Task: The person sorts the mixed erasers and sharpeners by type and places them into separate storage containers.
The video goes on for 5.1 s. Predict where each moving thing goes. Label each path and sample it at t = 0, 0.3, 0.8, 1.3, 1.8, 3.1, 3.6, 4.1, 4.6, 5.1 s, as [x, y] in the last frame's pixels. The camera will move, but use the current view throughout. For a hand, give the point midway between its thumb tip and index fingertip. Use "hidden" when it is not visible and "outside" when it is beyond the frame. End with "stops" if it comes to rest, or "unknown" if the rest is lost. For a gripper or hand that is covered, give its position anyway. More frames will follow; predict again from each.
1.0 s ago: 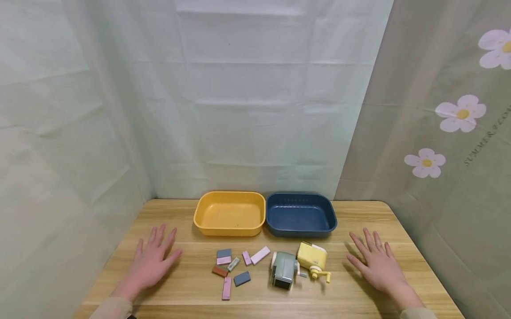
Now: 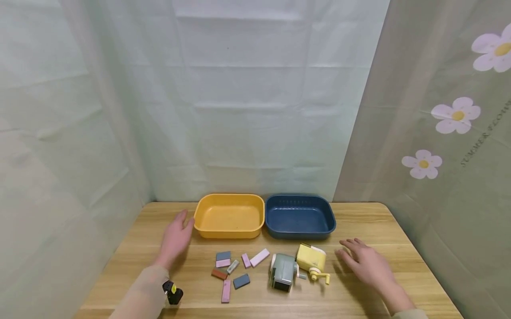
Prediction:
yellow crank pencil sharpener: [311, 259] [311, 259] [311, 259] [311, 259] [311, 259] [310, 257] [311, 257] [314, 256] [317, 255] [319, 249]
right hand: [331, 247] [329, 246] [322, 245] [314, 244] [304, 250] [303, 258] [304, 258] [308, 258] [311, 259] [312, 252]

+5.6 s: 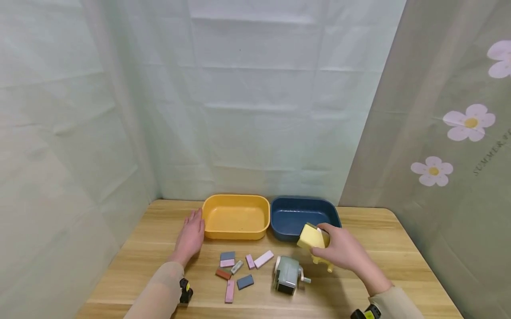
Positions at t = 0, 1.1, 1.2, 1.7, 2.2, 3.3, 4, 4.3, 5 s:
yellow crank pencil sharpener: [313, 238] [281, 221] [279, 220] [268, 219] [256, 213] [221, 217] [218, 214] [217, 212] [213, 216]
right hand: [306, 239] [274, 220] [271, 220] [260, 218] [249, 213] [215, 215] [211, 212] [211, 210] [205, 215]

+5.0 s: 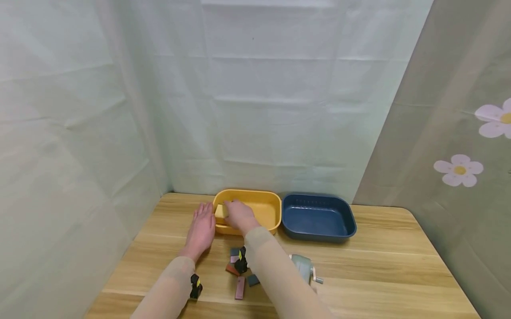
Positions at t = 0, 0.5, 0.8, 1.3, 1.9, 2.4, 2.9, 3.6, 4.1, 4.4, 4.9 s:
right hand: [215, 211] [217, 209] [222, 207] [232, 207] [248, 210] [261, 215] [274, 221] [288, 237] [295, 237] [300, 241] [303, 246]

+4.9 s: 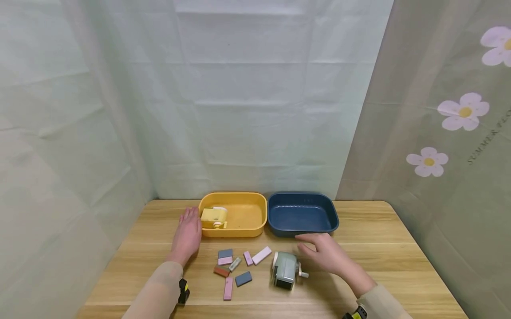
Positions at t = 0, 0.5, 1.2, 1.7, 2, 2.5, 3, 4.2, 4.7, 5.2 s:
right hand: [289, 242] [292, 247] [293, 249] [290, 251] [288, 252] [284, 257] [280, 261] [273, 267] stops

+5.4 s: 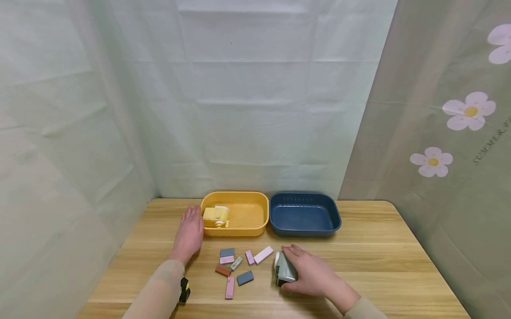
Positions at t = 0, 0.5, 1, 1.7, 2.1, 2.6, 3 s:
gray-green crank pencil sharpener: [287, 268] [287, 270] [284, 270] [276, 257] [266, 244] [259, 229] [255, 217]
right hand: [274, 268] [274, 270] [272, 270] [263, 257] [254, 244] [245, 229] [242, 217]

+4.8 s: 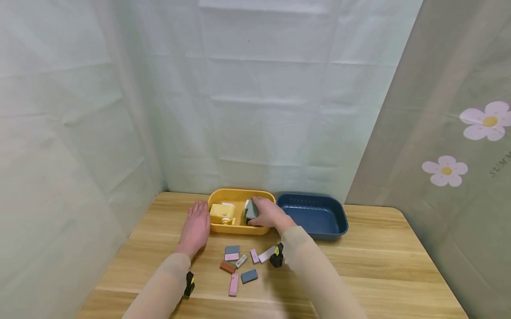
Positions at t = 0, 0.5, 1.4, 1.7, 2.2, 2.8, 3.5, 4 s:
right hand: [241, 210] [237, 210] [234, 212] [233, 213] [232, 209] [245, 198] [279, 201] [314, 204]

